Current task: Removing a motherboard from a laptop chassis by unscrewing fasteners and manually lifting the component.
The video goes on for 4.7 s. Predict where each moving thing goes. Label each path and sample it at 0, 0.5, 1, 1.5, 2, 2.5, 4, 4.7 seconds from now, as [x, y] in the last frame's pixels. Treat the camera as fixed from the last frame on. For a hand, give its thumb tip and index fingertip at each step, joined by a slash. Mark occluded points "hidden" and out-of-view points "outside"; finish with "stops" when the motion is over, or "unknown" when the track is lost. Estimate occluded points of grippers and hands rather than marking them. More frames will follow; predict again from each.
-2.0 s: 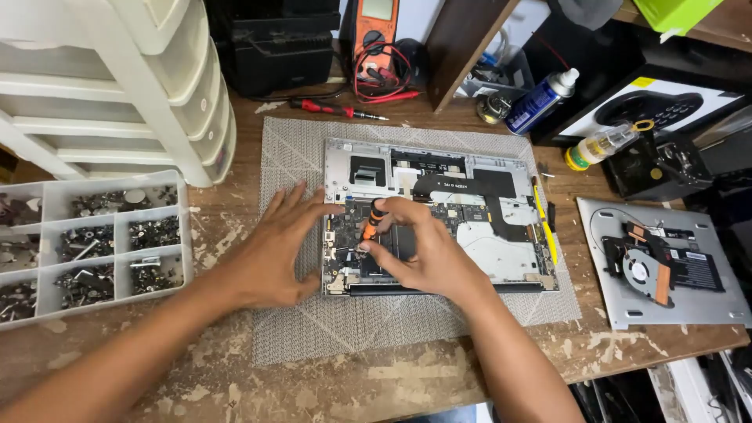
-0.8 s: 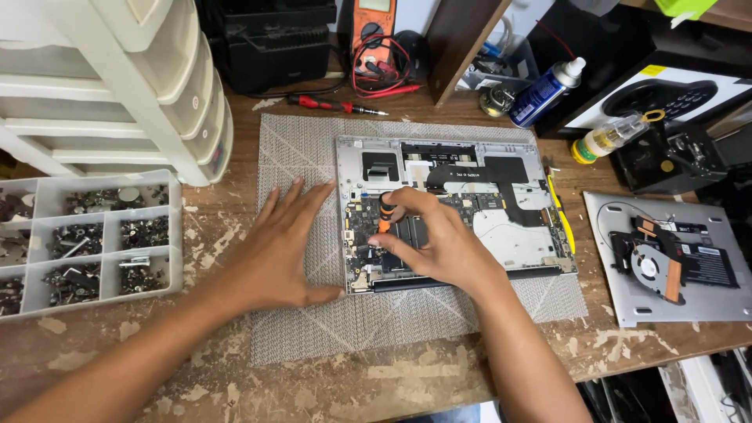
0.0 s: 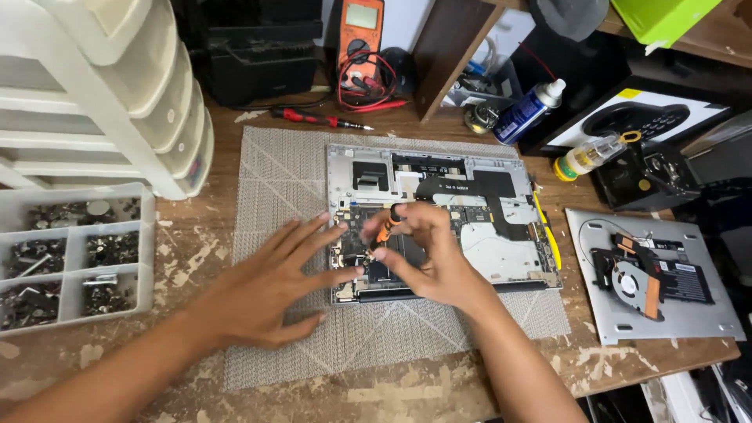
left hand: [328, 319]/[367, 271] [324, 323]/[357, 270] [327, 322]/[355, 269] [326, 321]/[357, 269] [328, 316]/[356, 269] [329, 313]/[355, 269] [328, 313]/[354, 269] [335, 289]/[338, 269]
right hand: [378, 251]/[395, 214] [371, 258]/[393, 223] [371, 267]/[392, 228] [378, 255]/[391, 224] [386, 251]/[394, 217] [372, 263]/[402, 220] [383, 247]/[406, 198] [378, 241]/[417, 185]

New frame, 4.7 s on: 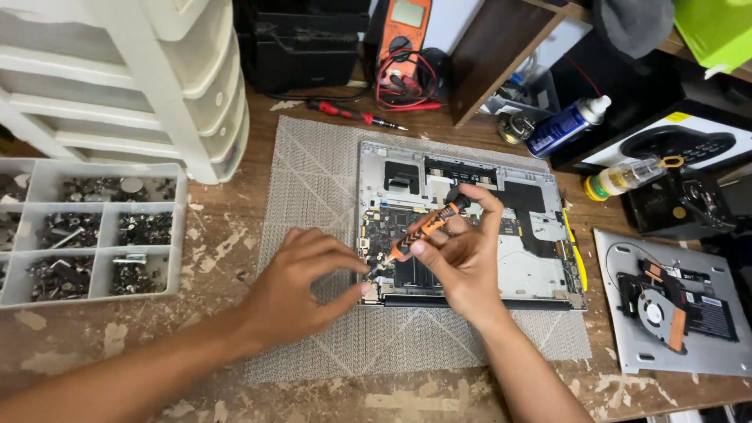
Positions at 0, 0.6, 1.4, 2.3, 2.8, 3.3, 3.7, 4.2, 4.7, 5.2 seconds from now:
orange and black precision screwdriver: [425, 228] [425, 230] [427, 251] [429, 236] [427, 234] [430, 241] [426, 246] [430, 234] [418, 240] [416, 242]
left hand: [365, 291]/[370, 271] [354, 273]/[363, 270] [343, 265]/[355, 267] [343, 268]/[356, 268] [350, 271]/[360, 269] [352, 273]/[358, 272] [349, 270]/[357, 271] [348, 265]/[356, 263] [351, 266]/[359, 258] [354, 272]/[362, 248]
right hand: [414, 246]/[459, 193] [414, 245]/[467, 195] [406, 264]/[444, 224] [411, 252]/[445, 204] [416, 247]/[445, 197] [413, 257]/[448, 204] [412, 264]/[443, 218] [419, 247]/[458, 198] [404, 254]/[438, 202] [400, 258]/[434, 206]

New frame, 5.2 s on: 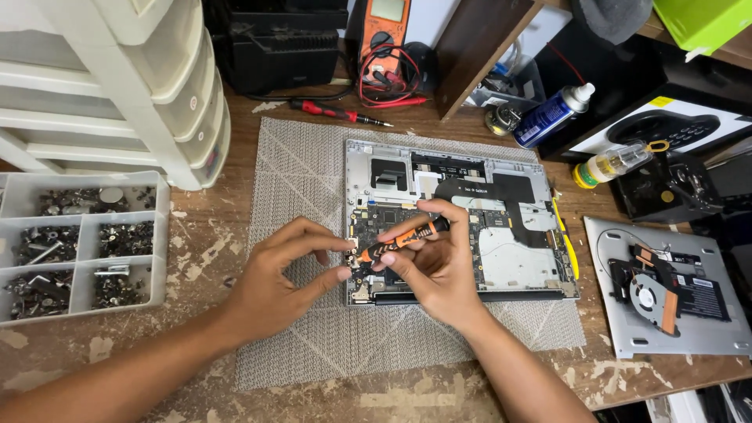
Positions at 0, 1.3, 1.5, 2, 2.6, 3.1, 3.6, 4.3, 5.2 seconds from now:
orange and black precision screwdriver: [403, 240] [409, 231] [406, 231] [392, 226] [380, 231] [371, 232] [358, 244] [363, 244] [368, 239]
open silver laptop chassis with motherboard: [456, 222] [456, 222] [456, 222] [447, 224] [438, 230] stops
left hand: [342, 272]/[349, 248] [343, 284]/[337, 208] [345, 283]/[341, 203] [339, 297]/[346, 205] [334, 307]/[341, 203] [328, 286]/[341, 219] [310, 263]/[339, 231] [308, 263]/[329, 255] [309, 263]/[330, 254]
right hand: [387, 256]/[420, 202] [397, 243]/[438, 203] [392, 243]/[435, 203] [380, 238]/[418, 200] [378, 247]/[405, 213] [352, 250]/[388, 211] [352, 264]/[367, 232] [349, 263]/[373, 228] [353, 263]/[376, 220]

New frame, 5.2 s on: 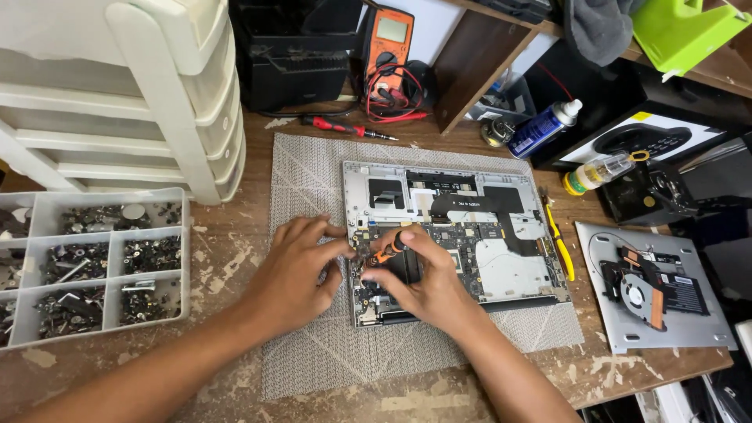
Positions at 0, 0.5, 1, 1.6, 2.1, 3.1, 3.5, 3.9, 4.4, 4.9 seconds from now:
orange and black precision screwdriver: [389, 249] [389, 249] [379, 262] [376, 264] [388, 247] stops
right hand: [373, 272]/[399, 231] [374, 268]/[400, 233] [368, 279]/[388, 248] [375, 280]/[382, 252] [382, 270]/[399, 229] [376, 272]/[393, 237] [374, 269]/[403, 231] [371, 271]/[401, 238] stops

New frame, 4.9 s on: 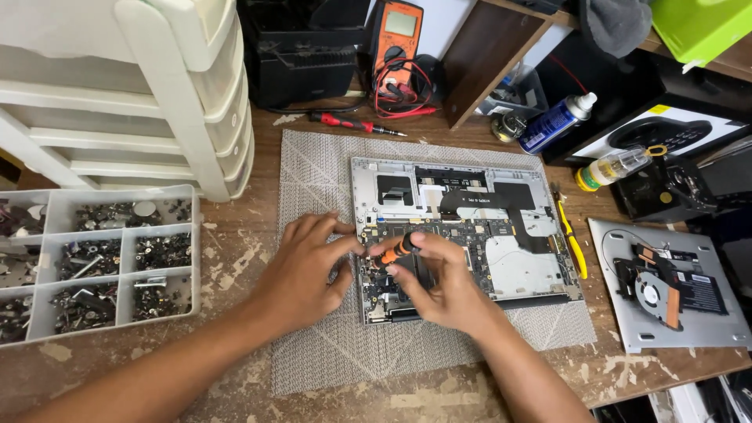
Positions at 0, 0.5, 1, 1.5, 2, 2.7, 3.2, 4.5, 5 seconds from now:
orange and black precision screwdriver: [397, 250] [395, 247] [398, 245] [391, 250] [395, 250] [390, 260] [386, 266] [397, 245] [401, 240]
right hand: [390, 274]/[406, 236] [382, 272]/[409, 230] [382, 265]/[410, 225] [380, 268]/[400, 230] [382, 266]/[412, 226] [385, 277]/[396, 245] [383, 281]/[393, 256] [384, 267]/[407, 228] [387, 262]/[415, 226]

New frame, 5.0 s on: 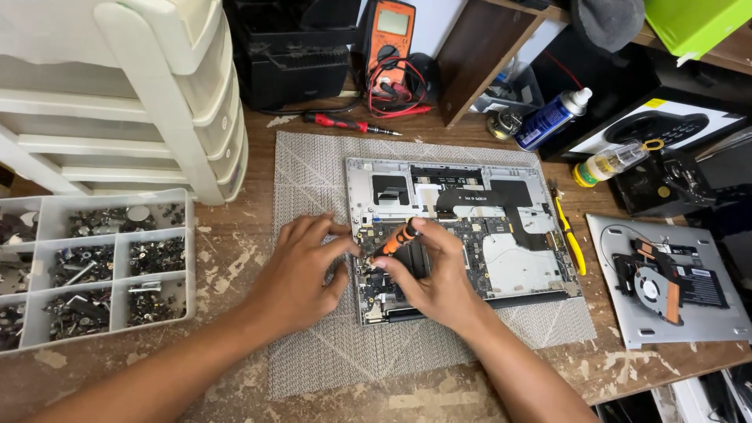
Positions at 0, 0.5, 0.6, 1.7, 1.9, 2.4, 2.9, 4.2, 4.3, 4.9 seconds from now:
orange and black precision screwdriver: [397, 240] [395, 238] [393, 244] [391, 245] [383, 258] [380, 264] [381, 265] [389, 249] [384, 259] [395, 234]
right hand: [384, 262]/[411, 225] [385, 258]/[408, 218] [386, 266]/[402, 228] [380, 269]/[401, 226] [387, 273]/[391, 239] [383, 281]/[386, 252] [379, 280]/[384, 252] [379, 269]/[396, 229] [375, 278]/[388, 244] [375, 270]/[403, 212]

